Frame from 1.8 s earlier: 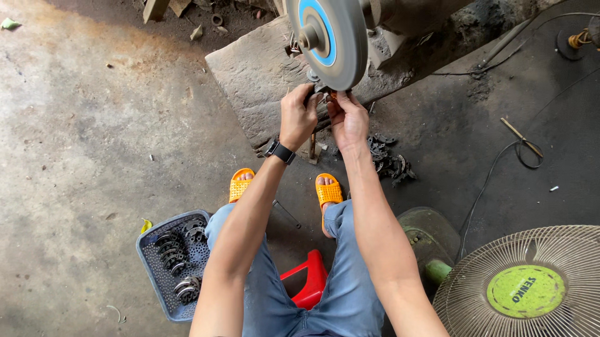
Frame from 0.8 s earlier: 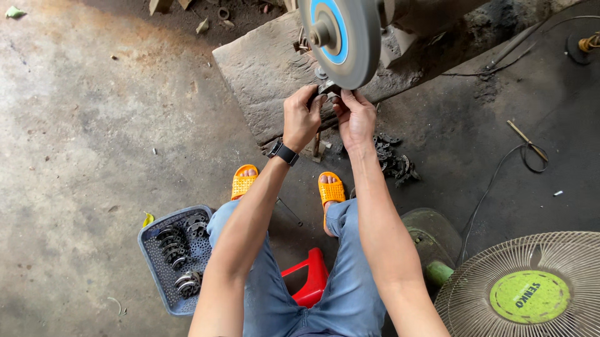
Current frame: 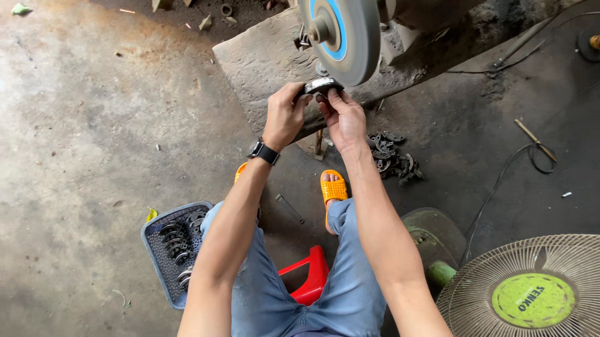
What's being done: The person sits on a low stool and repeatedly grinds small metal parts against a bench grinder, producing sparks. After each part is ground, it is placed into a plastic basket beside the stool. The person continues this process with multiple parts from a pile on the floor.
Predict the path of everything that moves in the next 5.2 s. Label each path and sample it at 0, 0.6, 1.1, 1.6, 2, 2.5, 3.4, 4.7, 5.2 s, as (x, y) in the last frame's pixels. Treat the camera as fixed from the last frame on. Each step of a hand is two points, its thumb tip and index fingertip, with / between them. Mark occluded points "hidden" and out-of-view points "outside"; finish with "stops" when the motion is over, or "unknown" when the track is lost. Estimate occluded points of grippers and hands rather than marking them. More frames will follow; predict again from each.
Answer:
curved metal clutch shoe: (321, 85) (324, 85) (323, 85) (326, 84) (325, 86) (328, 85) (341, 88) (326, 84) (306, 87)
left hand: (311, 94)/(308, 89) (314, 98)/(313, 96) (319, 94)/(315, 94) (322, 89)/(320, 85) (317, 95)/(314, 88) (325, 90)/(321, 86) (340, 85)/(339, 83) (322, 91)/(319, 91) (296, 101)/(293, 97)
right hand: (331, 89)/(330, 87) (334, 85)/(334, 84) (338, 87)/(338, 84) (342, 86)/(341, 82) (337, 89)/(336, 86) (343, 84)/(343, 81) (359, 83)/(359, 80) (340, 83)/(339, 82) (313, 87)/(311, 84)

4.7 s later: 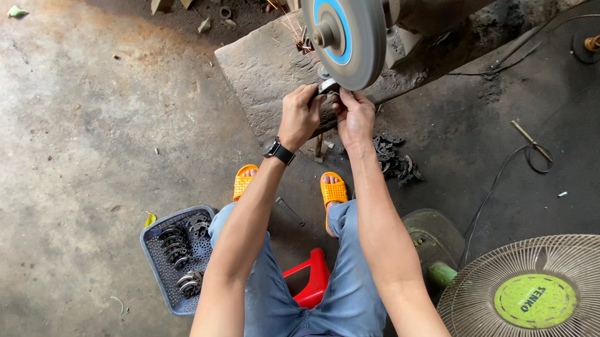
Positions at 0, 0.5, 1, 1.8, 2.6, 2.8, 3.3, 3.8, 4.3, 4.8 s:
curved metal clutch shoe: (328, 87) (309, 90) (327, 89) (325, 88) (308, 93) (324, 93) (322, 86) (325, 86) (316, 91) (325, 89)
left hand: (324, 94)/(321, 95) (299, 105)/(295, 101) (321, 107)/(319, 104) (319, 103)/(317, 102) (297, 107)/(294, 100) (316, 109)/(313, 102) (313, 104)/(313, 97) (318, 99)/(318, 96) (307, 106)/(304, 98) (316, 104)/(317, 97)
right hand: (342, 87)/(341, 86) (315, 90)/(313, 88) (337, 89)/(335, 89) (337, 88)/(333, 88) (314, 94)/(314, 92) (334, 94)/(333, 94) (330, 87)/(327, 89) (338, 87)/(335, 88) (325, 93)/(324, 93) (335, 89)/(333, 91)

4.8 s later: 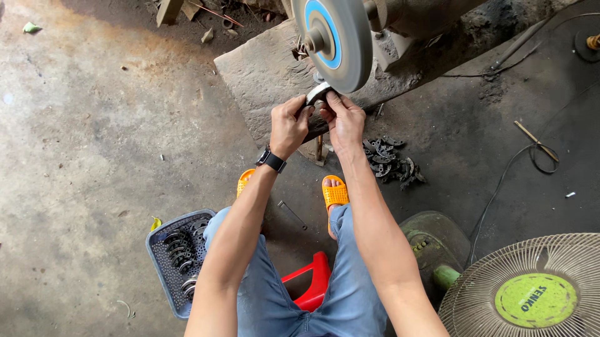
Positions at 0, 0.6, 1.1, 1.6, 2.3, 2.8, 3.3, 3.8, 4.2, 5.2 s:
curved metal clutch shoe: (319, 92) (315, 91) (322, 93) (317, 90) (316, 90) (319, 90) (316, 96) (324, 95) (328, 95) (333, 97)
left hand: (310, 107)/(311, 100) (307, 107)/(305, 100) (313, 111)/(312, 105) (308, 104)/(309, 99) (307, 106)/(307, 101) (313, 102)/(312, 101) (307, 107)/(302, 100) (320, 109)/(320, 111) (324, 106)/(324, 99) (324, 111)/(321, 121)
right hand: (329, 92)/(327, 94) (326, 92)/(324, 94) (332, 94)/(331, 94) (326, 89)/(325, 91) (325, 92)/(323, 94) (333, 90)/(331, 92) (328, 97)/(326, 96) (336, 92)/(336, 91) (343, 90)/(341, 89) (345, 91)/(349, 90)

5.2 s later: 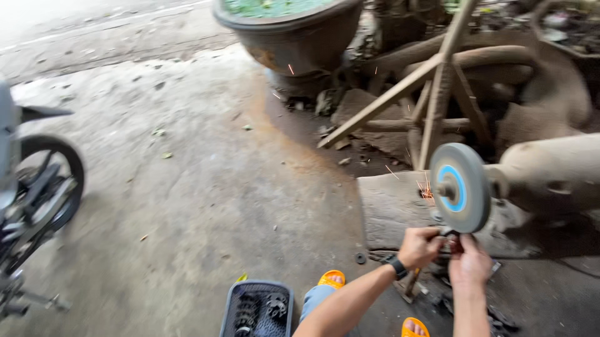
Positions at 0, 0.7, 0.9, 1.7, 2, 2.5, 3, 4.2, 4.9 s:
curved metal clutch shoe: (450, 232) (445, 235) (451, 241) (462, 238) (461, 238) (443, 232) (455, 235) (447, 232) (459, 237)
left hand: (441, 239)/(437, 245) (429, 243)/(430, 244) (440, 247)/(441, 246) (455, 239)/(456, 236) (454, 238)/(457, 237) (429, 236)/(430, 230) (452, 237)/(452, 235) (439, 235)/(439, 230) (457, 236)/(460, 232)
right hand: (461, 233)/(466, 233) (452, 240)/(457, 234) (461, 243)/(464, 244) (479, 237)/(477, 237) (479, 237)/(475, 235) (451, 235)/(449, 234) (475, 236)/(472, 238) (463, 236)/(461, 235) (478, 236)/(477, 236)

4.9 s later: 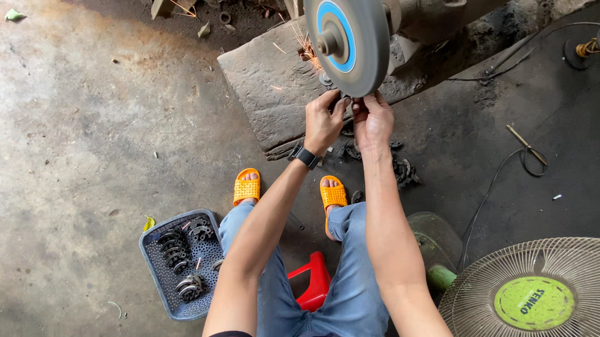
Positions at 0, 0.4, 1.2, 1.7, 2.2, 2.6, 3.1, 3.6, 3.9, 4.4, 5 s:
curved metal clutch shoe: (348, 97) (320, 96) (337, 92) (337, 93) (325, 93) (333, 96) (340, 93) (339, 94) (326, 92) (338, 96) (338, 95)
left hand: (346, 98)/(348, 92) (308, 110)/(308, 102) (332, 97)/(329, 98) (334, 98)/(331, 99) (317, 104)/(316, 101) (326, 103)/(325, 100) (339, 96)/(336, 97) (341, 95)/(338, 96) (320, 100)/(319, 100) (332, 104)/(331, 105) (335, 101)/(332, 104)
right hand: (366, 88)/(364, 88) (329, 97)/(328, 96) (352, 92)/(349, 91) (353, 92)/(351, 91) (336, 92)/(333, 91) (347, 95)/(345, 93) (359, 91)/(357, 90) (359, 92)/(356, 91) (338, 92)/(335, 90) (352, 94)/(349, 92) (353, 93)/(351, 92)

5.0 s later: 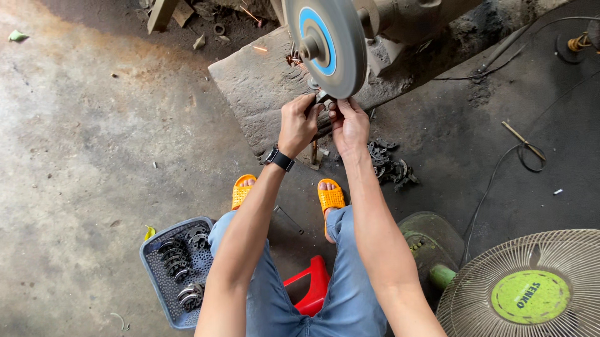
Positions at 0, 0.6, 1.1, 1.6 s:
curved metal clutch shoe: (324, 97) (304, 103) (311, 96) (305, 96)
left hand: (320, 103)/(318, 106) (293, 119)/(291, 111) (302, 115)/(304, 109) (292, 115)/(294, 108)
right hand: (339, 94)/(338, 94) (310, 104)/(311, 103) (319, 97)/(317, 98) (311, 97)/(310, 98)

